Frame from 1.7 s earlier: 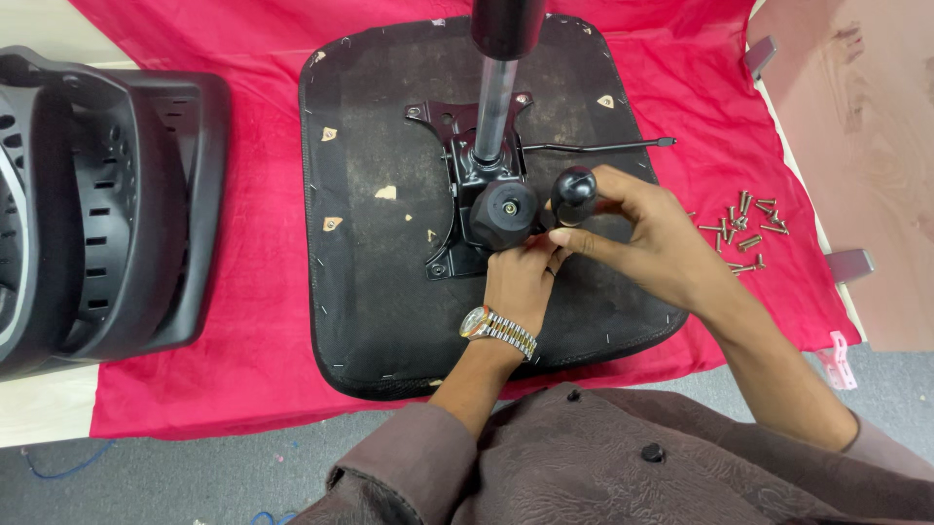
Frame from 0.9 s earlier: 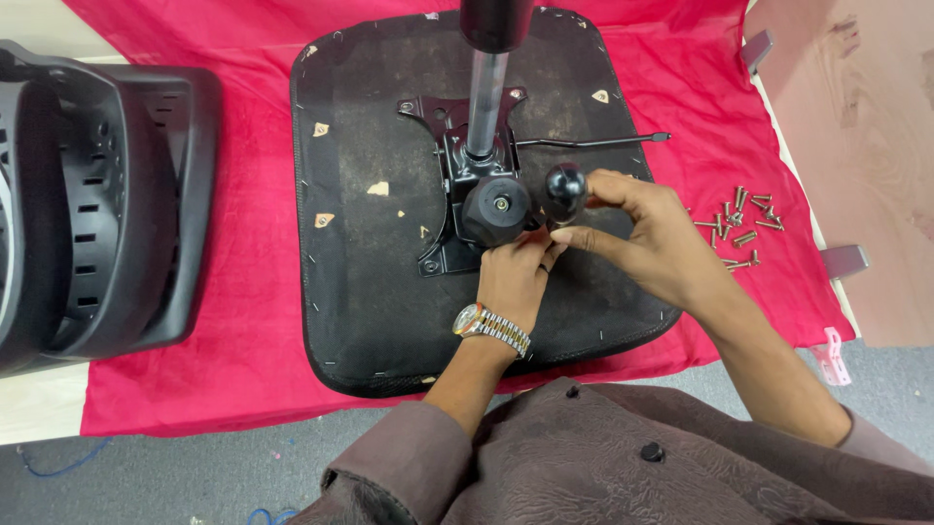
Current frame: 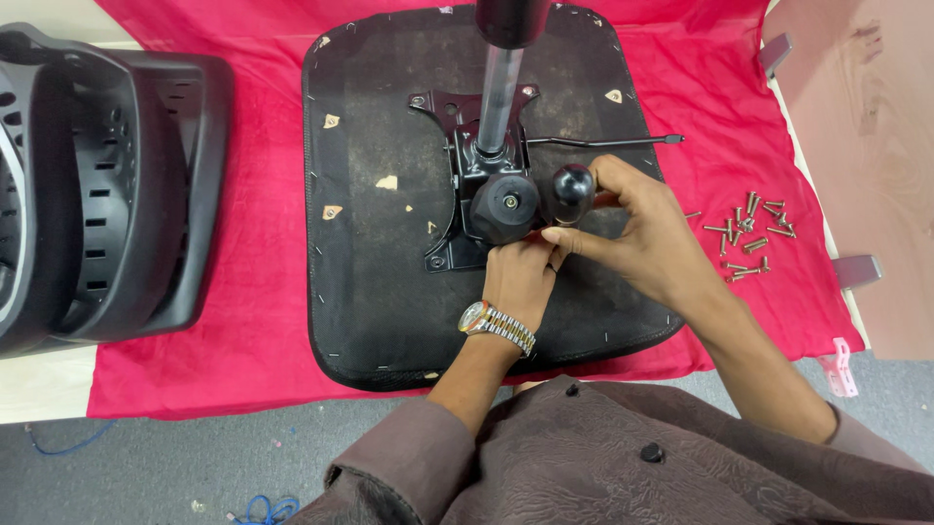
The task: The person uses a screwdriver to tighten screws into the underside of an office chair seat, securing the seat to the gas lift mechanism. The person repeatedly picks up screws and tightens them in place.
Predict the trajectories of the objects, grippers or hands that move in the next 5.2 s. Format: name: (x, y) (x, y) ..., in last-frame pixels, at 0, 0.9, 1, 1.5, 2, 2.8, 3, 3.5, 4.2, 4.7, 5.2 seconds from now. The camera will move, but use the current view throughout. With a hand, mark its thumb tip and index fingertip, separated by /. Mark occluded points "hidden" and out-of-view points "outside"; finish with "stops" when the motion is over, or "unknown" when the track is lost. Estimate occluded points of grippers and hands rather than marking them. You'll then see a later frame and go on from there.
black-handled screwdriver: (571, 194) (560, 212) (559, 209) (614, 179) (598, 197) (578, 188) (576, 195) (578, 187) (588, 184) (599, 200) (591, 206)
left hand: (561, 245)/(551, 254) (558, 248)/(554, 255) (561, 244)/(555, 244) (568, 246)/(566, 232) (567, 244)/(560, 236) (567, 246)/(555, 247) (556, 246)/(554, 248) (566, 244)/(555, 242) stops
right hand: (547, 237)/(573, 208) (555, 251)/(555, 216) (562, 252)/(554, 220) (568, 226)/(589, 200) (564, 241)/(569, 212) (555, 232)/(581, 201) (555, 238)/(553, 203) (556, 231)/(568, 189) (553, 228)/(567, 190) (579, 244)/(554, 203) (563, 250)/(562, 217)

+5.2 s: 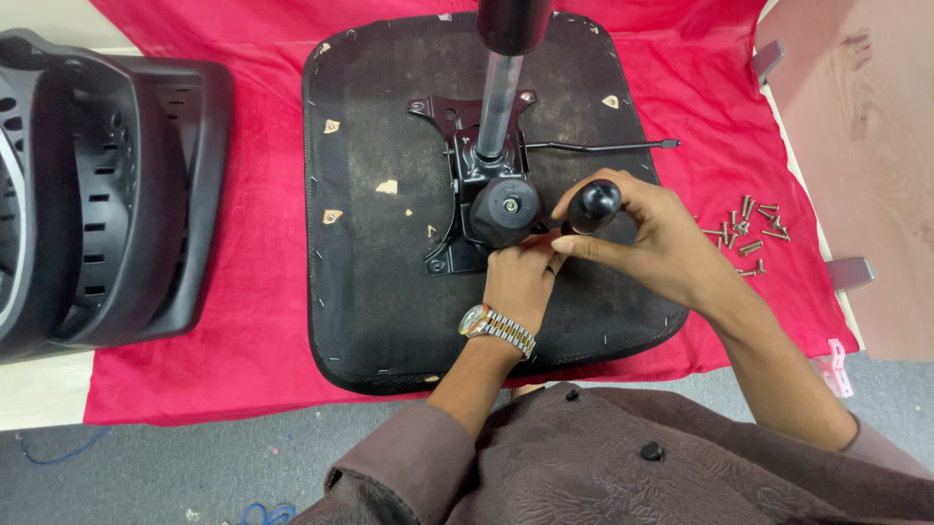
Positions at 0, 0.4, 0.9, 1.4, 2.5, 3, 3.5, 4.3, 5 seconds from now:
black-handled screwdriver: (590, 209) (582, 206) (593, 190) (609, 188) (598, 195) (588, 192) (580, 197) (593, 206) (578, 196)
right hand: (562, 253)/(561, 220) (572, 246)/(557, 213) (577, 242)/(565, 198) (564, 235)/(580, 210) (561, 238)/(573, 212) (583, 242)/(561, 200) (550, 233)/(567, 207) (561, 253)/(562, 218) (547, 239)/(560, 206)

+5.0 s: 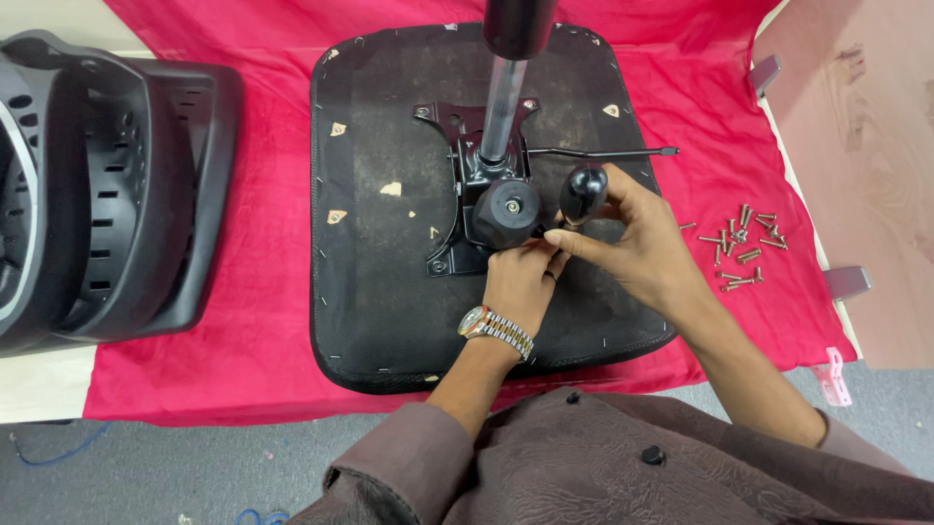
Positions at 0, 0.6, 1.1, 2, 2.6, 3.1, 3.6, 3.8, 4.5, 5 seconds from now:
black-handled screwdriver: (581, 195) (599, 203) (607, 197) (619, 182) (608, 183) (601, 177) (603, 176) (602, 182) (599, 181) (633, 214)
left hand: (562, 253)/(554, 257) (565, 252)/(557, 254) (573, 250)/(557, 256) (579, 245)/(570, 235) (580, 244)/(572, 235) (579, 244)/(569, 237) (574, 244)/(564, 240) (578, 241)/(566, 242) (574, 241)/(566, 238) (564, 251)/(573, 237)
right hand: (550, 238)/(563, 205) (559, 244)/(581, 217) (570, 240)/(577, 213) (577, 217)/(607, 176) (570, 227)/(587, 194) (577, 232)/(573, 196) (589, 228)/(575, 186) (582, 230)/(571, 200) (579, 229)/(578, 193) (589, 243)/(571, 204)

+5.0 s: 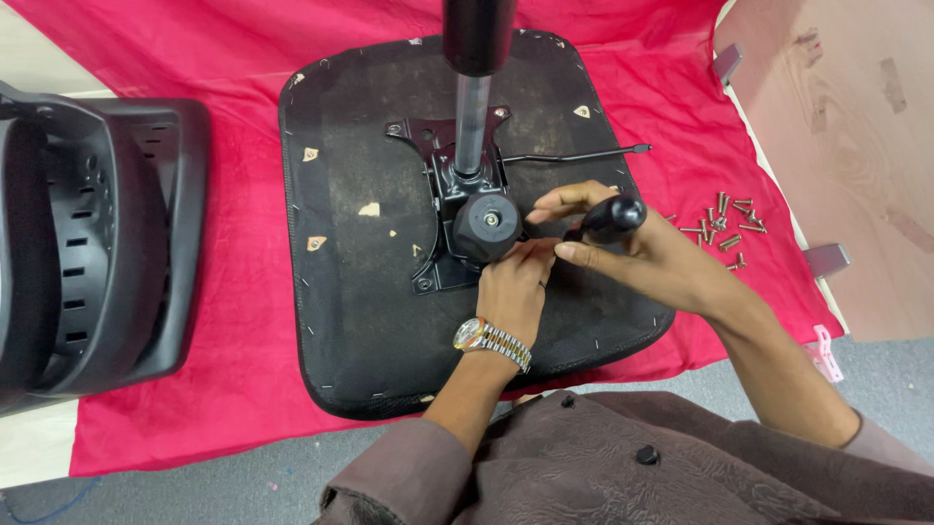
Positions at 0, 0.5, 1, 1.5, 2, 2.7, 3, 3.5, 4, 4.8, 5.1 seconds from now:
black-handled screwdriver: (607, 222) (590, 178) (588, 193) (582, 186) (563, 188) (571, 194) (579, 202) (582, 194) (576, 194) (587, 198) (571, 194)
right hand: (566, 253)/(545, 215) (547, 228)/(550, 220) (549, 244)/(562, 219) (563, 234)/(555, 200) (555, 240)/(549, 209) (551, 245)/(541, 206) (552, 246)/(554, 221) (563, 240)/(550, 204) (542, 240)/(560, 208) (540, 243)/(564, 227) (555, 240)/(545, 200)

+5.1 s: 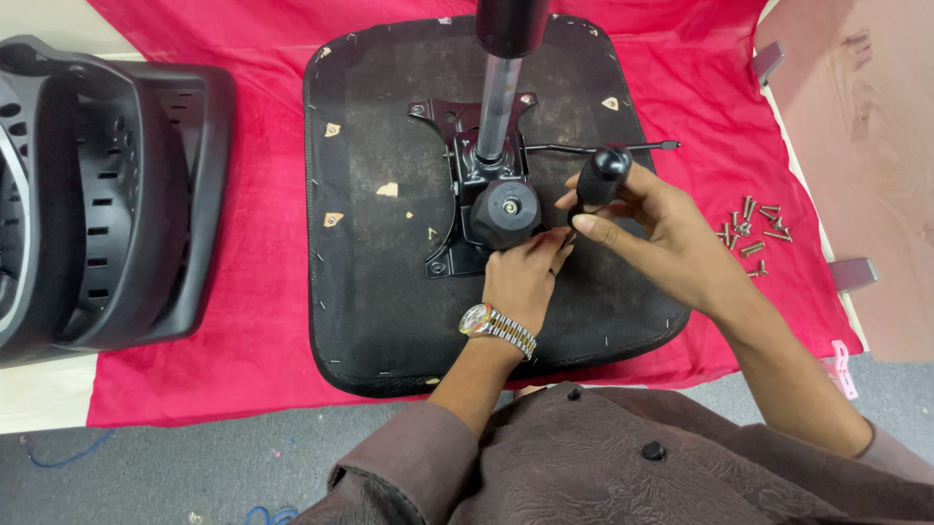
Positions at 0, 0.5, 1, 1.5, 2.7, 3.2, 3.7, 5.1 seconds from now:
black-handled screwdriver: (600, 181) (601, 189) (600, 197) (610, 208) (599, 180) (591, 190) (585, 196) (607, 194)
left hand: (567, 247)/(565, 233) (566, 248)/(561, 241) (565, 247)/(560, 240) (565, 248)/(563, 235) (566, 245)/(562, 237) (564, 246)/(559, 247) (563, 248)/(559, 251) (621, 237)/(588, 206)
right hand: (580, 227)/(572, 185) (565, 233)/(581, 198) (574, 245)/(558, 213) (568, 245)/(582, 223) (560, 224)/(577, 208) (563, 226)/(557, 195) (557, 235)/(563, 214) (588, 123)/(617, 199)

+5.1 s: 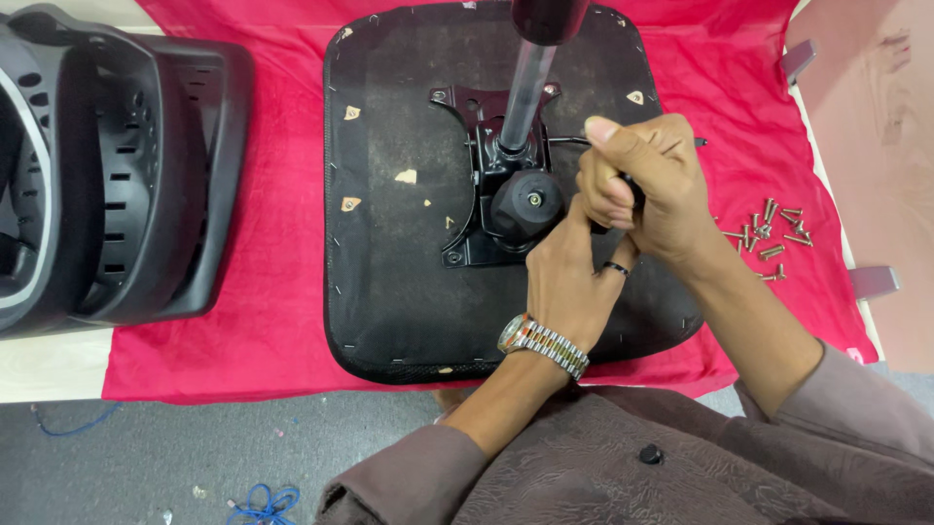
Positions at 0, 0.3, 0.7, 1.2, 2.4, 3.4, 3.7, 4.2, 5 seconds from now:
black-handled screwdriver: (623, 197) (614, 197) (620, 190) (645, 142) (643, 174) (660, 184) (622, 220) (640, 200) hidden
left hand: (633, 240)/(601, 208) (615, 237)/(604, 185) (622, 236)/(614, 170) (633, 207)/(613, 182) (629, 210)/(624, 191) (636, 218)/(621, 202) (626, 231)/(609, 208) (627, 232)/(606, 212) (613, 248)/(592, 206)
right hand: (608, 124)/(633, 202) (619, 104)/(616, 187) (651, 116)/(614, 193) (597, 90)/(666, 151) (584, 135)/(653, 179) (588, 158)/(659, 195) (604, 106)/(644, 183) (593, 128)/(636, 191) (597, 107)/(613, 196)

